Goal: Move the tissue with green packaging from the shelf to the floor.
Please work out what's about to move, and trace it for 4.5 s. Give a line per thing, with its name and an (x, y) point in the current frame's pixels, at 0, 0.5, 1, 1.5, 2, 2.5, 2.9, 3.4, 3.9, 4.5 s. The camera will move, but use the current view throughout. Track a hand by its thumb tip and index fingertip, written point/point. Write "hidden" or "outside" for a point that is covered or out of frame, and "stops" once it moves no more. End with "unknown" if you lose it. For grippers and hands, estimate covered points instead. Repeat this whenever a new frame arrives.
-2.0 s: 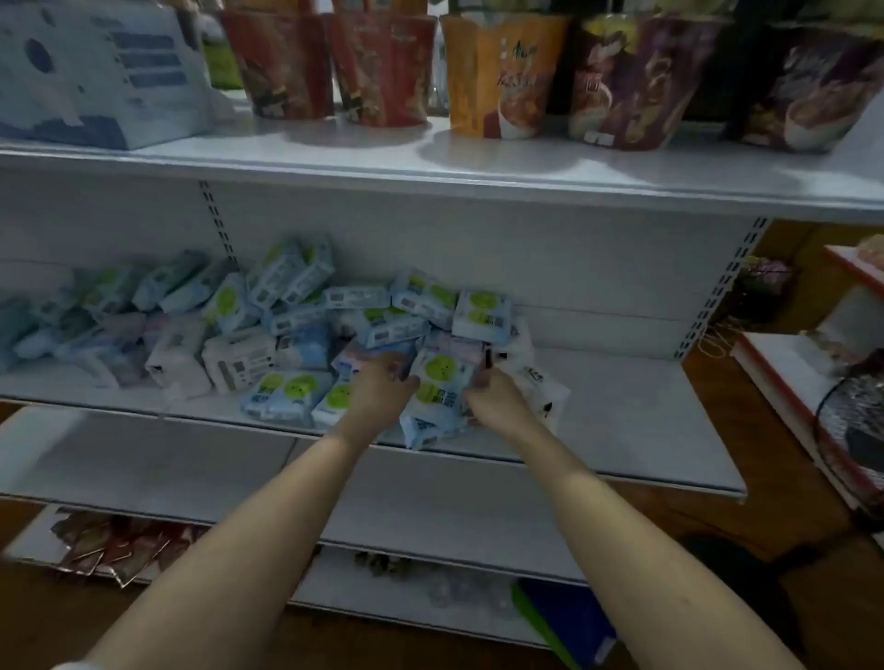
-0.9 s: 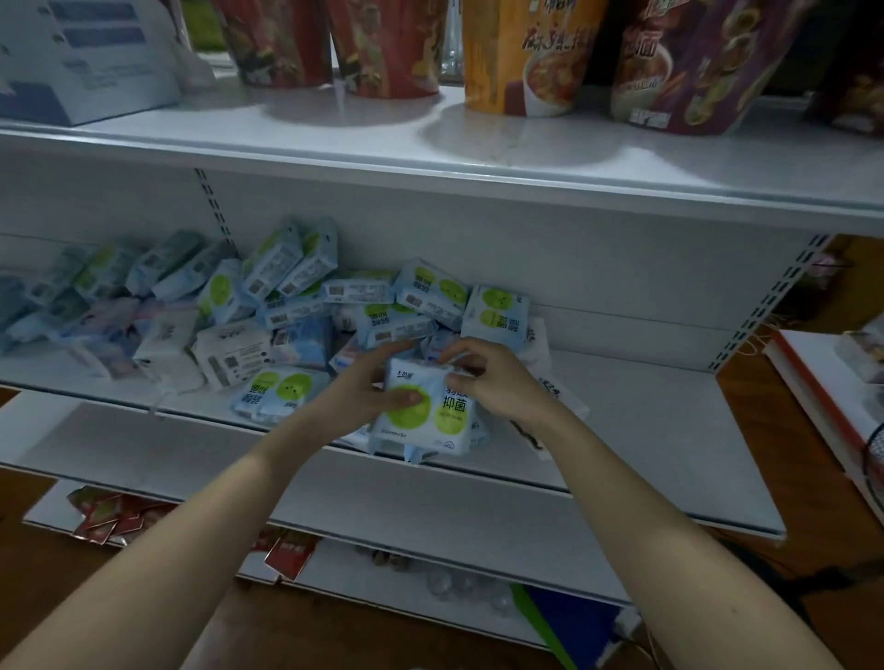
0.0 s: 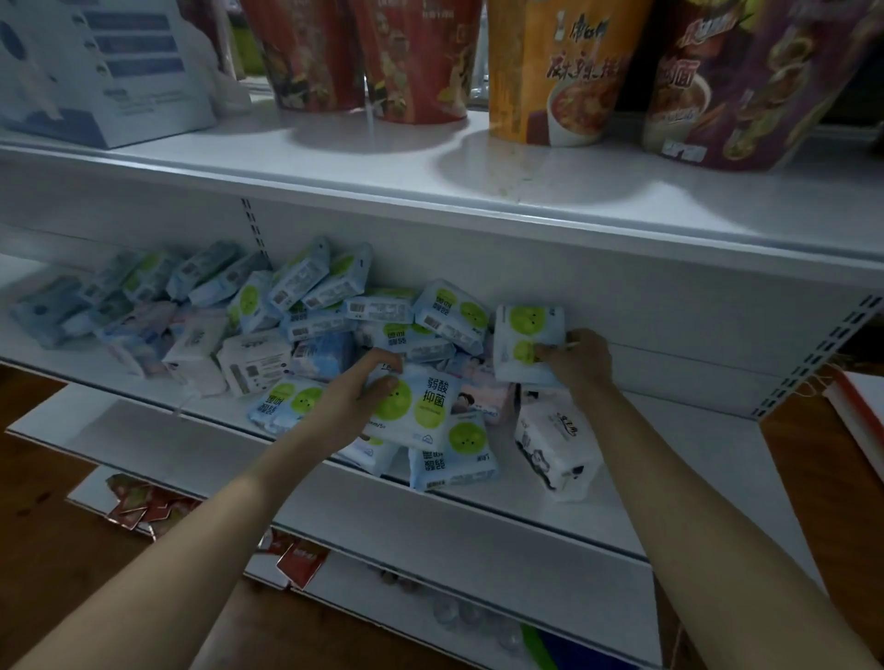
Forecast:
blue tissue pack with green circles: (410, 405) (380, 394) (324, 365) (329, 355) (185, 380) outside outside outside outside outside
blue tissue pack with green circles: (529, 344) (434, 399) (386, 391) (390, 379) (259, 384) outside outside outside outside outside
blue tissue pack with green circles: (454, 316) (454, 316) (450, 316) (449, 314) (341, 336) outside outside outside outside outside
left hand: (391, 377)/(401, 379) (404, 377)/(410, 357) (369, 384)/(350, 351) (376, 371)/(355, 343) (250, 377)/(233, 361) outside outside outside outside outside
right hand: (533, 349)/(554, 347) (453, 396)/(449, 369) (459, 310)/(468, 332) (454, 318)/(459, 336) (348, 304)/(332, 276) outside outside outside outside outside

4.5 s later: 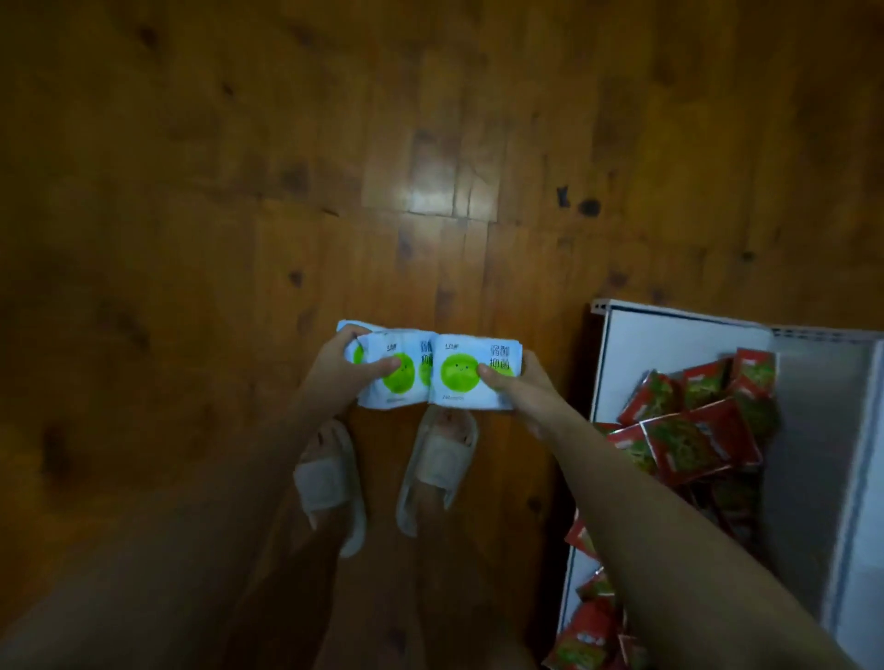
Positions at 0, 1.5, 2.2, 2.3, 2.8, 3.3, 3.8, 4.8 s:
blue tissue pack with green circles: (354, 343) (405, 321) stops
blue tissue pack with green circles: (395, 369) (448, 332) stops
blue tissue pack with green circles: (475, 373) (501, 338) stops

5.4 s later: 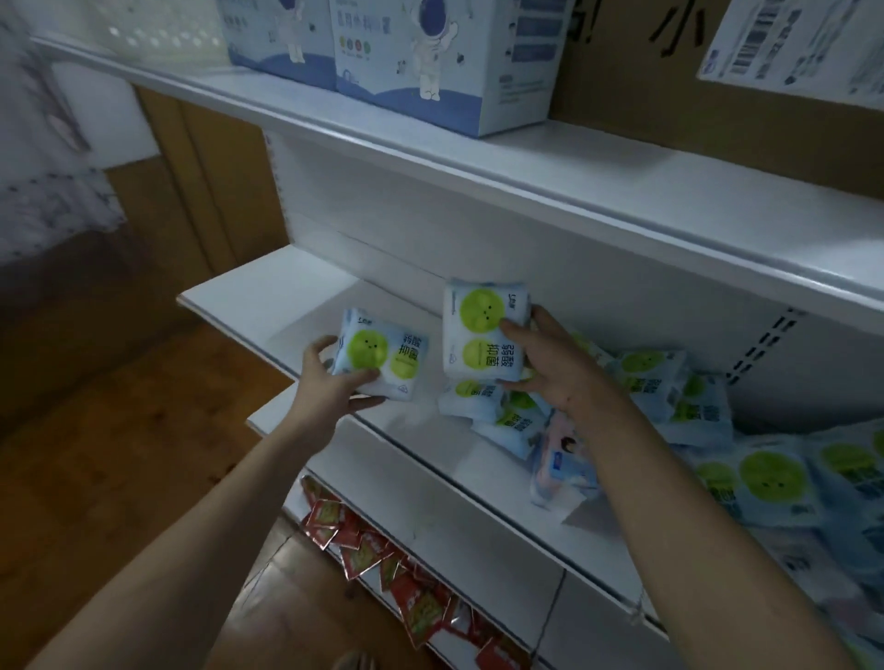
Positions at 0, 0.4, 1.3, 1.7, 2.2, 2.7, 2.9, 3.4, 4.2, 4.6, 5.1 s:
blue tissue pack with green circles: (381, 355) (199, 471) outside (192, 651) stops
blue tissue pack with green circles: (485, 332) (304, 408) (191, 595) (242, 603) (230, 598) stops
left hand: (376, 373)/(344, 341) (183, 486)/(168, 472) outside (180, 660)/(154, 658) (171, 658)/(153, 651) (55, 559)/(56, 563) (29, 538)/(31, 543) (79, 550)/(97, 537) outside (473, 484)/(474, 480) (559, 384)/(576, 341)
right hand: (499, 321)/(501, 313) (300, 409)/(315, 384) (164, 593)/(177, 581) (219, 595)/(219, 584) (220, 579)/(220, 572) (108, 518)/(124, 530) (67, 510)/(86, 524) (149, 534)/(162, 564) outside (552, 486)/(551, 501) (662, 386)/(688, 390)

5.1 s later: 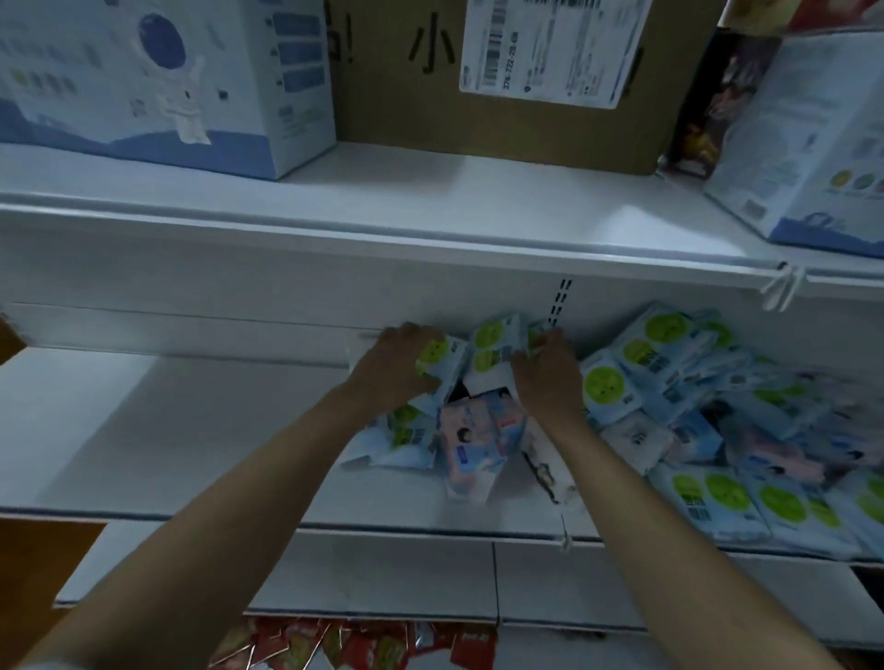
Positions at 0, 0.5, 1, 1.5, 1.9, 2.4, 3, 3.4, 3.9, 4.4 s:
blue tissue pack with green circles: (439, 366) (452, 360) (403, 344) (309, 447) outside outside outside outside outside outside
blue tissue pack with green circles: (496, 352) (492, 352) (492, 336) (420, 411) (307, 617) outside outside outside outside outside
left hand: (436, 385)/(435, 339) (465, 382)/(449, 337) (422, 335)/(387, 319) (321, 411)/(264, 403) outside outside outside outside outside outside
right hand: (516, 352)/(534, 347) (486, 347)/(535, 326) (494, 336)/(505, 327) (430, 399)/(434, 395) (320, 618)/(285, 560) outside outside outside outside outside

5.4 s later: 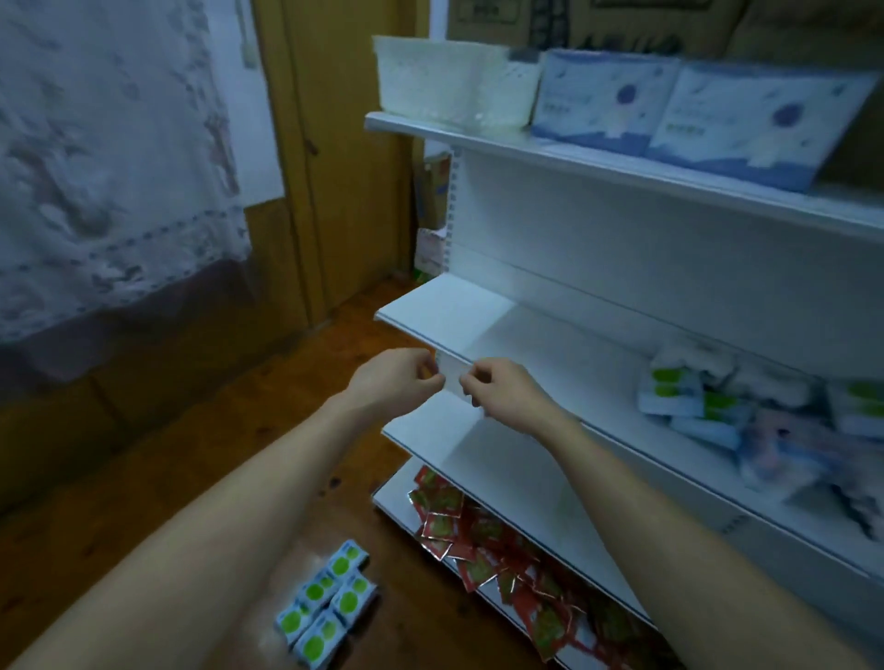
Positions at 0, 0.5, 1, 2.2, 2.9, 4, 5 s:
blue tissue pack with green circles: outside outside outside outside outside (878, 487) (335, 667)
blue tissue pack with green circles: outside outside outside outside outside outside (432, 550)
left hand: (449, 371)/(439, 375) (782, 452)/(763, 448) outside outside outside outside/(851, 439) outside/(291, 660)
right hand: (464, 376)/(469, 397) (794, 453)/(795, 473) outside outside outside outside (444, 546)/(436, 523)

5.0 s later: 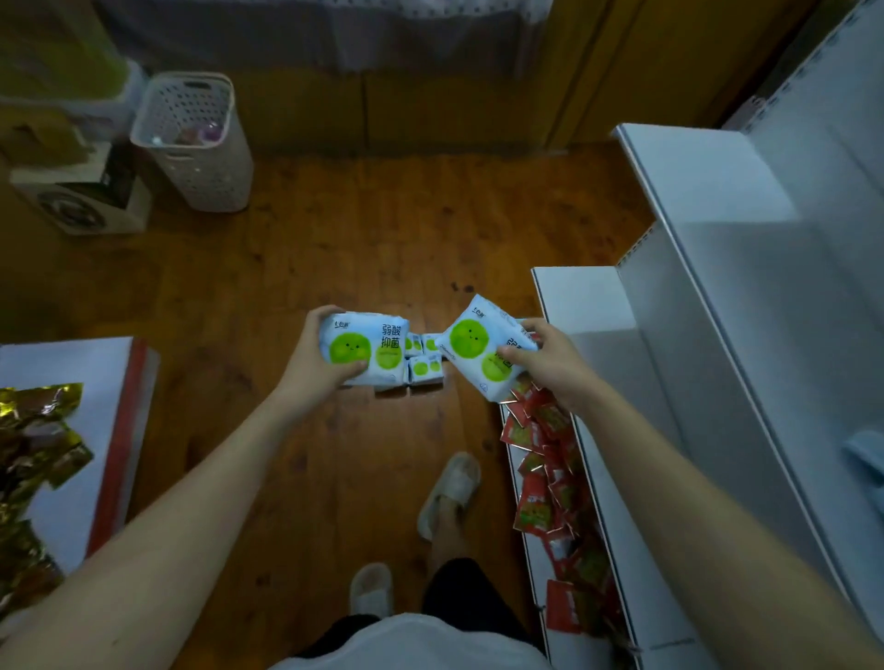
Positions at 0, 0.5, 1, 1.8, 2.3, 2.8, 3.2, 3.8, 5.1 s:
blue tissue pack with green circles: (365, 348) (386, 310) (382, 353) (389, 355) (389, 355) hidden hidden hidden hidden
blue tissue pack with green circles: (486, 347) (457, 318) (427, 360) (420, 344) (420, 344) hidden hidden hidden hidden
blue tissue pack with green circles: outside outside outside outside outside outside outside outside (882, 419)
left hand: (364, 369)/(342, 316) (384, 325)/(368, 296) (381, 359)/(368, 350) (417, 280)/(413, 282) (467, 227)/(459, 233) (723, 277)/(708, 276) (877, 437)/(862, 436) outside outside
right hand: (497, 350)/(506, 333) (466, 315)/(470, 308) (433, 351)/(434, 349) (443, 277)/(443, 283) (499, 239)/(502, 261) (745, 294)/(722, 326) outside/(860, 493) outside outside

